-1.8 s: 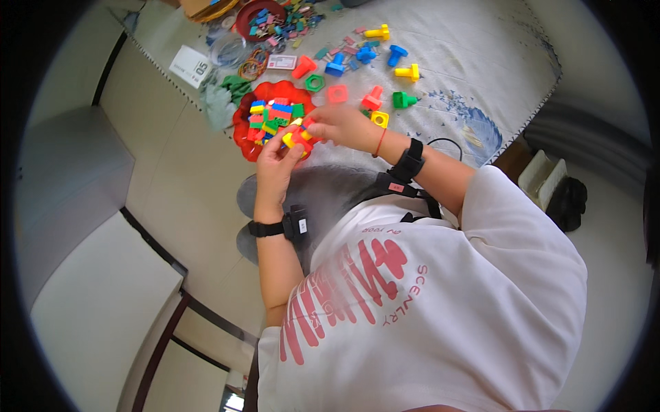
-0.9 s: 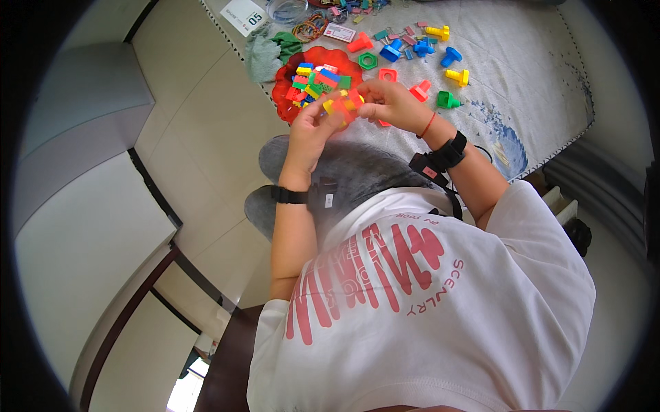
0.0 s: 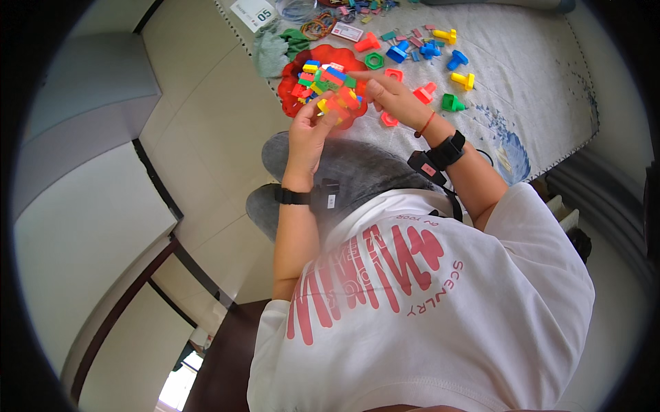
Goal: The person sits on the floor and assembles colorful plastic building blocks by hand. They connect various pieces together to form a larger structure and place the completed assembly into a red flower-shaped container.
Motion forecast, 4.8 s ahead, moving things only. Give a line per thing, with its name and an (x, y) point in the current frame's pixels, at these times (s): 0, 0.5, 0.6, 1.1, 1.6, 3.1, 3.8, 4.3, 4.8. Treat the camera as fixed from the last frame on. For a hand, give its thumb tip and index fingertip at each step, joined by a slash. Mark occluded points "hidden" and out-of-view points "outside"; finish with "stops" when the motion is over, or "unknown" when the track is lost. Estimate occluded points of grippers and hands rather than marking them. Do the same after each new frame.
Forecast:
yellow triangle-head bolt: (328, 105) (326, 103) (326, 103) (329, 103) (342, 116) (360, 90) stops
red triangular nut: (340, 102) (340, 100) (340, 101) (342, 101) (345, 114) (352, 87) stops
yellow toy bolt: (445, 36) (445, 36) (445, 36) (445, 36) (445, 36) (373, 105) (348, 106) (356, 111) (342, 109)
yellow square nut: (427, 112) (427, 112) (427, 112) (427, 112) (427, 112) (427, 112) (423, 113) (369, 104) (408, 114)
left hand: (335, 110)/(331, 93) (334, 109)/(330, 93) (334, 108)/(331, 92) (337, 109)/(332, 92) (357, 125)/(345, 104) (388, 116)/(378, 98) (363, 110)/(354, 98) (362, 115)/(351, 101) (349, 117)/(339, 104)
right hand: (371, 78)/(355, 88) (365, 82)/(356, 95) (366, 80)/(361, 100) (368, 77)/(355, 98) (350, 121)/(350, 106) (380, 101)/(371, 103) (420, 119)/(423, 105) (374, 116)/(367, 94) (400, 118)/(404, 100)

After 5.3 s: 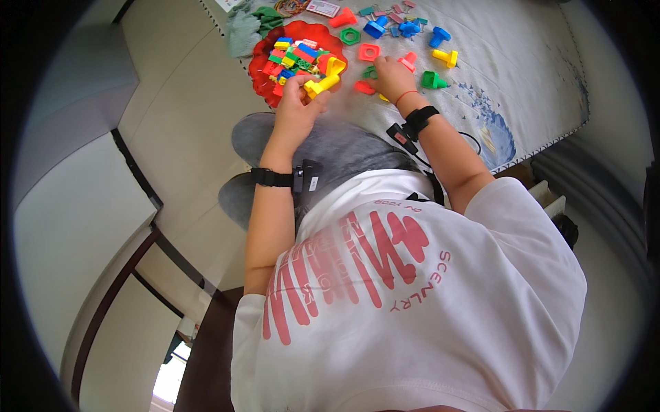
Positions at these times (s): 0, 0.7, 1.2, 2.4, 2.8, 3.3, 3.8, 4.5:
green round nut: (370, 73) (337, 69) (337, 70) (348, 74) (334, 66) (326, 68) (322, 75) (321, 79)
left hand: (325, 92)/(315, 80) (318, 84)/(314, 71) (322, 86)/(317, 67) (329, 87)/(326, 69) (319, 80)/(316, 65) (314, 84)/(311, 69) (306, 87)/(304, 73) (308, 90)/(304, 76)
right hand: (367, 82)/(377, 67) (346, 82)/(336, 59) (343, 81)/(337, 69) (344, 58)/(344, 71) (358, 53)/(351, 76) (349, 55)/(339, 76) (333, 68)/(328, 80) (330, 70)/(327, 87)

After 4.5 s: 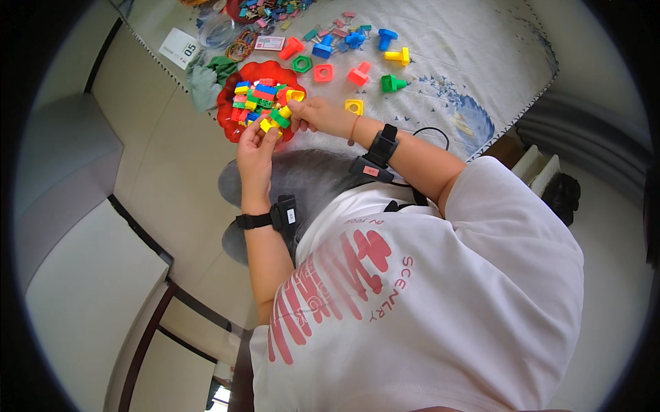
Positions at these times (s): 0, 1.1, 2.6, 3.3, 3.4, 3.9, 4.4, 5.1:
yellow toy bolt: (273, 122) (277, 121) (278, 117) (255, 85) (242, 81) stops
green round nut: (279, 118) (279, 120) (277, 120) (250, 84) (239, 80) (243, 76) stops
blue square-head bolt: (323, 47) (323, 47) (323, 47) (323, 47) (323, 47) (307, 57) (244, 120) (237, 122)
green hexagonal nut: (302, 64) (302, 64) (302, 64) (302, 64) (302, 64) (302, 64) (297, 67) (261, 98)
left hand: (273, 129)/(268, 116) (285, 126)/(278, 115) (288, 124)/(279, 118) (270, 94)/(258, 79) (257, 91)/(249, 76) (268, 109)/(248, 87) (253, 125)/(238, 116) (237, 130)/(239, 122)
right hand: (289, 105)/(292, 120) (293, 107)/(291, 114) (292, 117)/(296, 117) (307, 91)/(311, 80) (324, 83)/(329, 64) (309, 61)/(306, 51) (300, 70)/(291, 60) (299, 52)/(293, 43)

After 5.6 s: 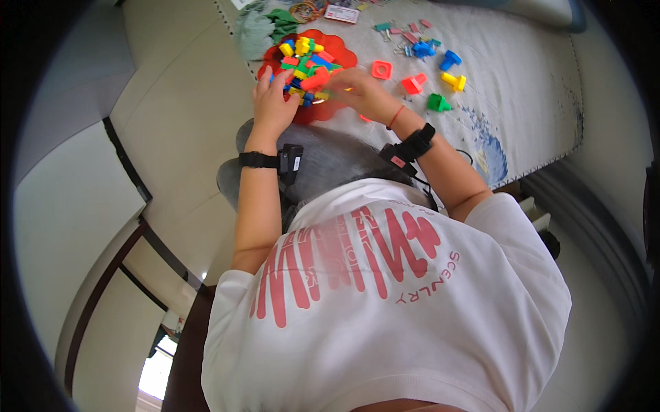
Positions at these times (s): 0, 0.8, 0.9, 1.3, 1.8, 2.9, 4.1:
blue square-head bolt: (269, 76) (296, 60) stops
red round nut: (365, 117) (372, 82) (365, 70) (314, 83) (303, 83) stops
red square-head bolt: (414, 84) (414, 84) (414, 84) (410, 78) (367, 65) hidden hidden
yellow square nut: (393, 113) (393, 113) (393, 113) (393, 113) (393, 113) (384, 93) (328, 82)
left hand: (295, 94)/(292, 72) (293, 92)/(289, 86) (301, 86)/(297, 80) (313, 87)/(304, 74) (296, 82)/(290, 69) (288, 79)/(289, 80) (302, 79)/(293, 71)
right hand: (344, 89)/(336, 83) (373, 83)/(379, 74) (365, 76)/(370, 67) (400, 74)/(404, 66) (373, 77)/(375, 66) (389, 94)/(394, 87) (399, 73)/(399, 61)

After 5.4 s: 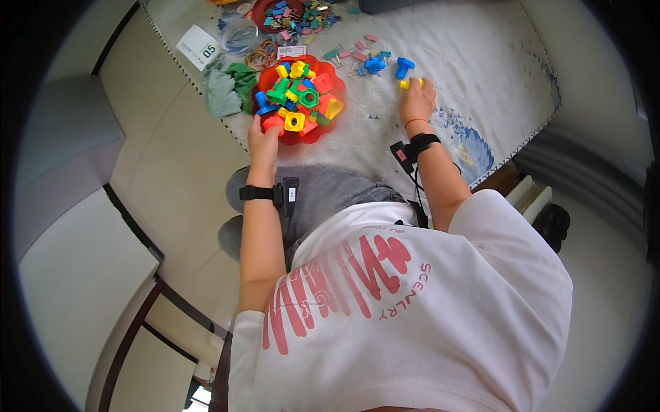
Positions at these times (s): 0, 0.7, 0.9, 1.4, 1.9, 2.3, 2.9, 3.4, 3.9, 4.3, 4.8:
red flower-shaped bowl of blocks: (299, 99) (299, 99) (299, 99) (299, 99) (299, 100) (298, 100) (301, 98) (297, 100) (299, 98) (327, 109) (416, 89)
yellow toy bolt: (410, 83) (287, 71) stops
blue toy bolt: (374, 65) (374, 65) (365, 66) (340, 69) (315, 74) (315, 60) (319, 71) stops
blue round-head bolt: (404, 67) (404, 67) (404, 67) (404, 67) (404, 67) (404, 67) (357, 73) (315, 82) (417, 84) stops
left hand: (278, 124)/(263, 114) (278, 125)/(266, 115) (277, 124)/(265, 115) (278, 121)/(261, 113) (289, 122)/(259, 112) (288, 123)/(260, 113) (297, 125)/(257, 110) (270, 134)/(258, 121) (285, 121)/(256, 115) (293, 124)/(286, 118) (318, 121)/(308, 109)
right hand: (407, 90)/(409, 82) (313, 87)/(307, 80) (350, 77)/(346, 64) (344, 75)/(345, 65) (320, 79)/(320, 71) (314, 79)/(316, 75) (390, 66)/(396, 52) (317, 87)/(319, 76) (346, 91)/(344, 82) (374, 107)/(368, 96) (438, 119)/(437, 110)

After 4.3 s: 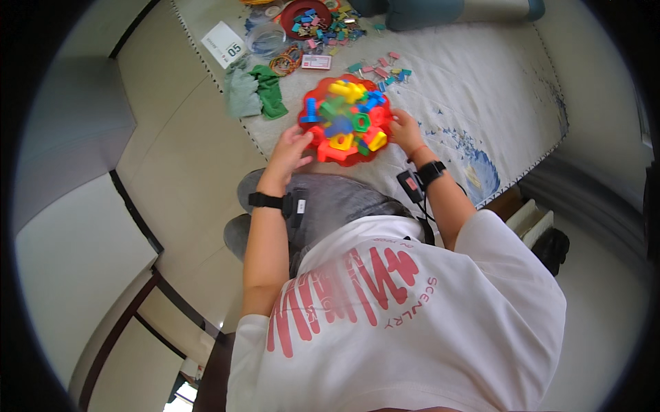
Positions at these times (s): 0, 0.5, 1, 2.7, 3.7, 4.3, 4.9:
red flower-shaped bowl of blocks: (345, 121) (433, 108) (444, 101) stops
clear round plastic container: (267, 40) (267, 40) (267, 40) (300, 110) (302, 112) (309, 123) (273, 115)
dark red round lid: (306, 20) (306, 20) (306, 20) (303, 18) (353, 66) (390, 67) (335, 113)
bunch of colorful binder clips: (307, 23) (307, 23) (307, 23) (305, 24) (353, 73) (368, 91) (368, 91)
left hand: (311, 133)/(304, 126) (336, 132)/(325, 119) (325, 128)/(310, 117) (294, 123)/(284, 114) (293, 121)/(286, 114) (303, 133)/(297, 127) (265, 133)/(262, 128)
right hand: (390, 122)/(384, 111) (450, 138)/(450, 129) (469, 119)/(477, 108) (321, 21)/(322, 6) (377, 66)/(373, 62) (408, 78)/(413, 70) (350, 116)/(347, 114)

